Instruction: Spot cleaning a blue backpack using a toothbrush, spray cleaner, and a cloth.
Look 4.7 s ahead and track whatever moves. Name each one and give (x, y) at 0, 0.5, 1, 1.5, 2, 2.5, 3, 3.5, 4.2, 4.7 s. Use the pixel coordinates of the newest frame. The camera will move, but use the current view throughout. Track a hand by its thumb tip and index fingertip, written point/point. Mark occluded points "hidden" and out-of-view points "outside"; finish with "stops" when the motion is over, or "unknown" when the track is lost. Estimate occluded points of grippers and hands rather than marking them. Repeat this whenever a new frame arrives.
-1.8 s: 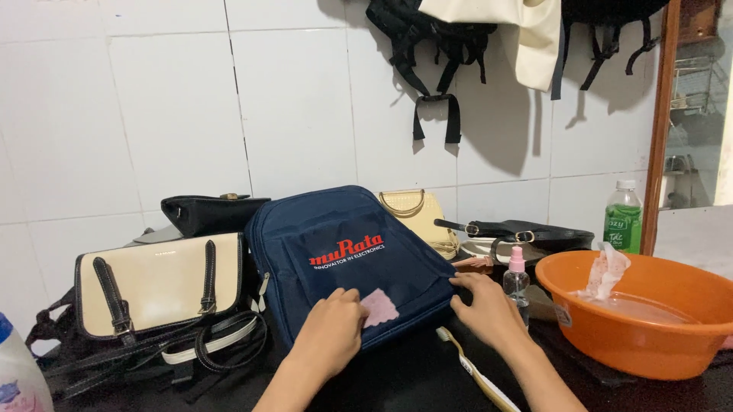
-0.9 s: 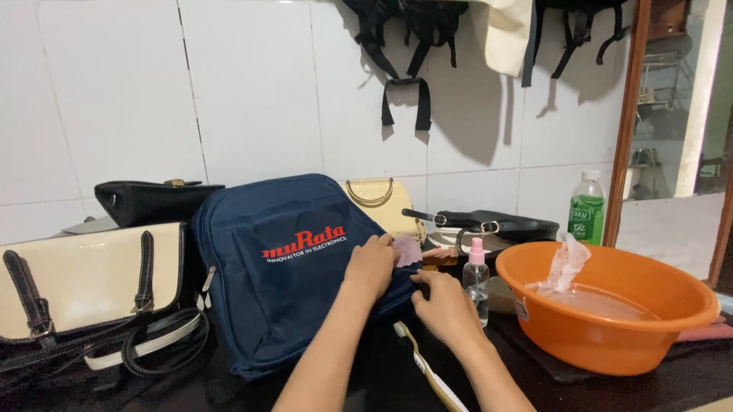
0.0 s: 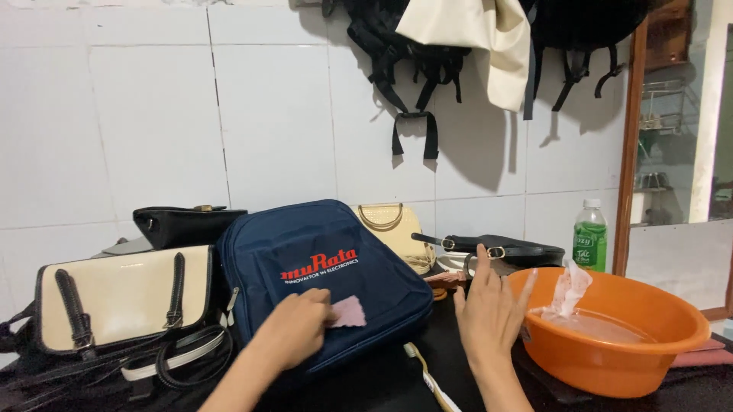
small pink cloth: (347, 312) (243, 314) (248, 315) (246, 314) (193, 306) (192, 316) stops
clear spray bottle with pink nozzle: (435, 317) (397, 334) (360, 351) (352, 369) (350, 367) (350, 360) (359, 369) (381, 352) (363, 340) (332, 254)
left hand: (316, 323)/(326, 328) (220, 334)/(240, 319) (226, 331)/(245, 316) (225, 330)/(244, 314) (164, 320)/(175, 300) stops
right hand: (460, 292)/(485, 247) (469, 304)/(458, 259) (373, 354)/(406, 288) (353, 374)/(370, 301) (348, 367)/(364, 308) (351, 369)/(371, 287) (356, 363)/(377, 310) (375, 353)/(396, 285) (362, 346)/(369, 274) (337, 255)/(337, 210)

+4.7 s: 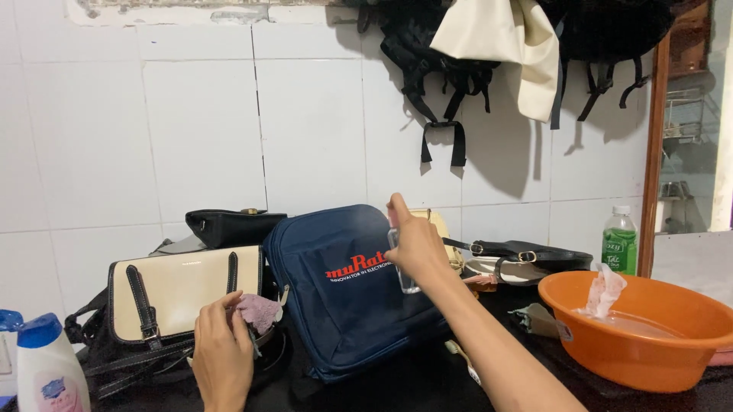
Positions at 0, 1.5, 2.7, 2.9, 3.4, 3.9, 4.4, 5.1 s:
small pink cloth: (259, 312) (258, 317) (262, 318) (263, 318) (265, 317) (266, 318) (267, 318) (342, 326)
clear spray bottle with pink nozzle: (402, 254) (378, 277) (478, 285) (477, 289) (508, 308) (506, 311) (505, 317) (506, 298)
left hand: (236, 315)/(239, 298) (236, 319)/(240, 300) (241, 319)/(244, 301) (241, 319)/(246, 301) (245, 320)/(248, 301) (244, 320)/(248, 302) (245, 318)/(248, 301) (333, 331)/(334, 336)
right hand: (391, 257)/(391, 215) (369, 286)/(347, 240) (470, 289)/(463, 253) (465, 295)/(451, 258) (488, 307)/(497, 263) (489, 309)/(509, 275) (465, 291)/(498, 248) (463, 291)/(467, 281)

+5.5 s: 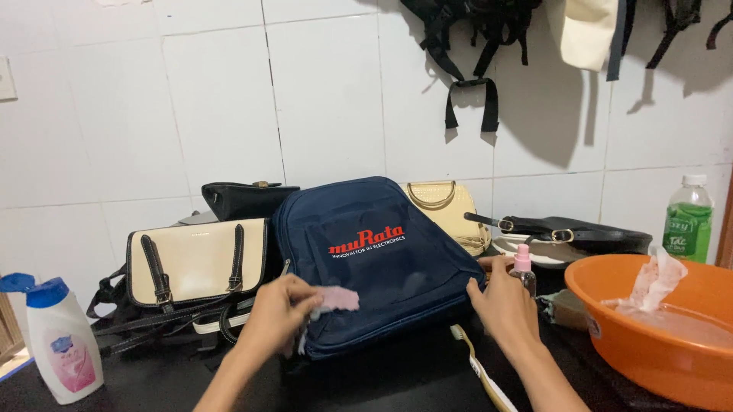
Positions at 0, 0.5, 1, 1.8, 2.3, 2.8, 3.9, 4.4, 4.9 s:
small pink cloth: (333, 300) (327, 261) (336, 307) (360, 326) (411, 313) (449, 296) (450, 292) (420, 310) (400, 317)
left hand: (320, 300)/(324, 296) (315, 264)/(314, 260) (322, 312)/(325, 307) (345, 330)/(351, 332) (383, 313)/(391, 315) (421, 294)/(425, 300) (436, 295)/(438, 290) (405, 313)/(406, 305) (387, 318)/(384, 314)
right hand: (474, 281)/(482, 266) (474, 280)/(477, 271) (473, 283)/(482, 272) (472, 282)/(479, 274) (474, 283)/(479, 275) (487, 288)/(480, 277) (479, 276)/(485, 254) (480, 281)/(484, 260) (477, 282)/(478, 264)

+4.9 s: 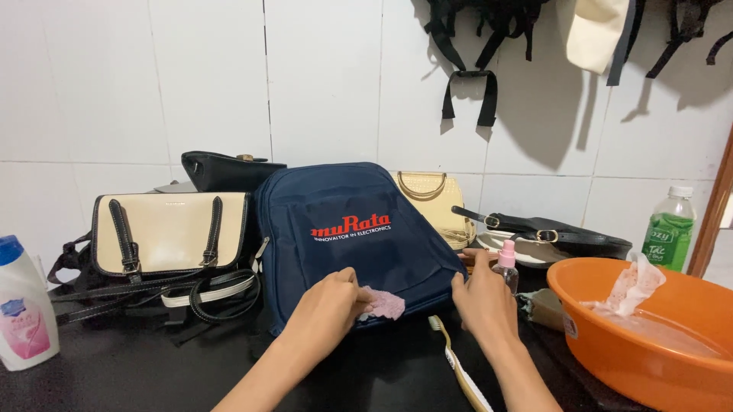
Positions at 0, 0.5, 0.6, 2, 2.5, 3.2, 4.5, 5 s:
small pink cloth: (381, 304) (422, 291) (430, 286) (425, 222) (436, 241) (447, 263) (368, 269) (355, 273)
left hand: (367, 304)/(365, 300) (388, 292)/(402, 295) (390, 292)/(401, 296) (411, 226)/(413, 226) (413, 242)/(420, 245) (430, 259)/(441, 259) (339, 274)/(349, 270) (324, 281)/(332, 280)
right hand: (462, 275)/(464, 257) (465, 282)/(473, 285) (465, 284)/(470, 293) (462, 288)/(466, 280) (472, 294)/(460, 295) (471, 293)/(458, 295) (466, 291)/(466, 275) (466, 291)/(466, 276)

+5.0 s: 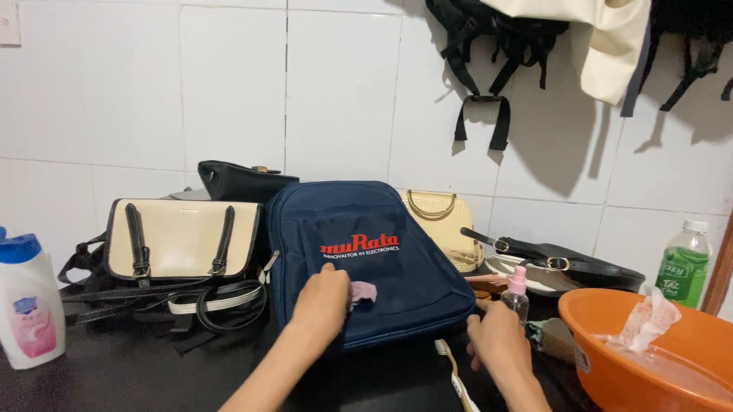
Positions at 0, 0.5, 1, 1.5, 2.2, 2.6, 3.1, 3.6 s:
small pink cloth: (362, 293) (403, 293) (448, 278) (428, 272) (350, 269) (338, 262) (367, 256) (429, 255)
left hand: (331, 299)/(338, 298) (377, 292)/(383, 292) (425, 291)/(433, 282) (406, 282)/(412, 270) (322, 277)/(332, 273) (310, 276)/(320, 273) (351, 271)/(356, 263) (417, 277)/(419, 257)

